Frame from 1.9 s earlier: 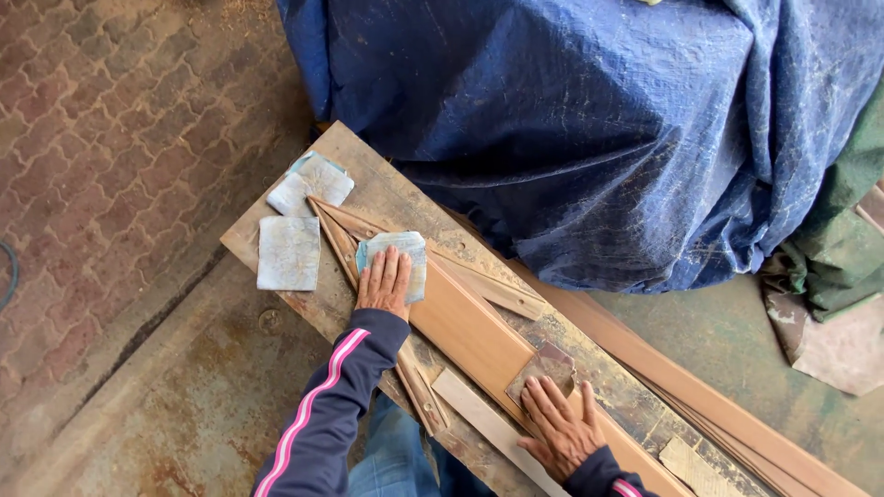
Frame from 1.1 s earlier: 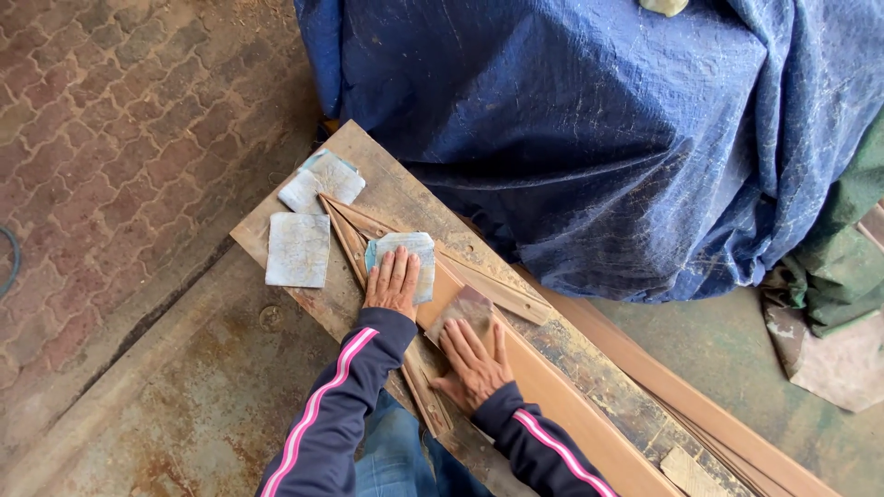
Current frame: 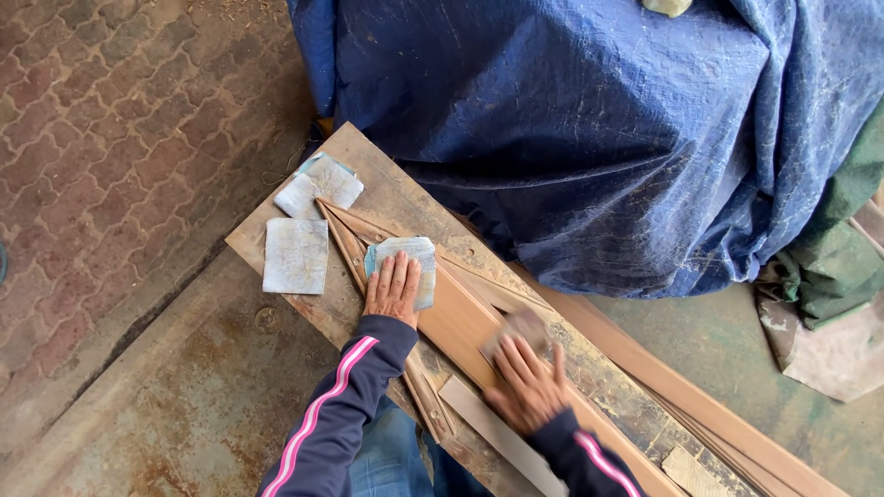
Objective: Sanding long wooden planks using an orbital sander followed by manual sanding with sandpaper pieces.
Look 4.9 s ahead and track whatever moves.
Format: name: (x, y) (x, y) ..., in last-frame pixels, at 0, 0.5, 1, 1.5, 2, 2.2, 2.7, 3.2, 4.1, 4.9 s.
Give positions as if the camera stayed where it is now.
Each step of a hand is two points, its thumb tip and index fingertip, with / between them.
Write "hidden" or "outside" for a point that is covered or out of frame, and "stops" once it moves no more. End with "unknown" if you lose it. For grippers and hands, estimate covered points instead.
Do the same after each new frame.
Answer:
brown sandpaper piece: (515, 340) (520, 318) (492, 290) (482, 275) (474, 272) (512, 325) (523, 330) (558, 373) (621, 442) (480, 360)
left hand: (410, 297)/(415, 261) (413, 301)/(415, 263) (408, 296)/(412, 262) (412, 297)/(414, 261) (411, 296)/(414, 260) (411, 293)/(415, 259) (413, 294)/(417, 260) (412, 297)/(416, 263) (393, 309)/(416, 272) (390, 308)/(413, 271)
right hand: (487, 391)/(499, 347) (492, 373)/(504, 328) (472, 352)/(483, 307) (464, 340)/(475, 296) (456, 334)/(466, 289) (488, 380)/(498, 335) (497, 383)/(509, 339) (525, 423)/(548, 384) (562, 418)/(595, 414) (431, 368)/(468, 361)

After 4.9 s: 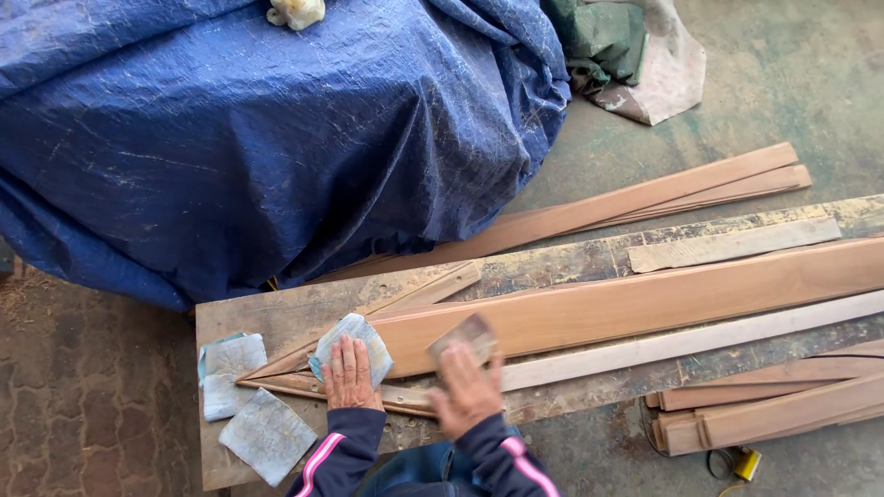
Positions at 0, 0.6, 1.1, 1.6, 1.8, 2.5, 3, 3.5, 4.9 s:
brown sandpaper piece: (463, 345) (438, 339) (534, 327) (445, 329) (512, 322) (474, 323) (475, 328) (457, 342) (475, 318)
left hand: (376, 382)/(359, 344) (377, 386)/(359, 344) (385, 373)/(362, 338) (393, 364)/(357, 340) (392, 362)/(357, 338) stops
right hand: (440, 388)/(457, 355) (429, 390)/(435, 350) (533, 390)/(519, 346) (476, 383)/(449, 350) (536, 376)/(504, 343) (501, 377)/(471, 344) (506, 383)/(474, 348) (489, 396)/(458, 361) (505, 372)/(480, 336)

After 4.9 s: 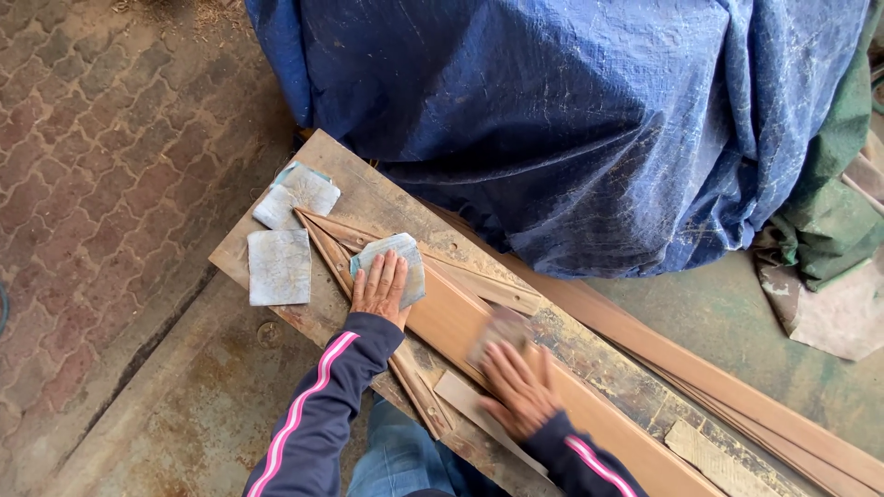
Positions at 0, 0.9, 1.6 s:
brown sandpaper piece: (500, 340) (572, 380) (555, 365)
light blue sanding pad: (389, 269) (392, 270) (353, 283)
left hand: (409, 300)/(401, 259) (412, 302)/(404, 260) (340, 310)/(367, 276)
right hand: (481, 404)/(490, 356) (526, 423)/(551, 385) (506, 364)/(538, 353)

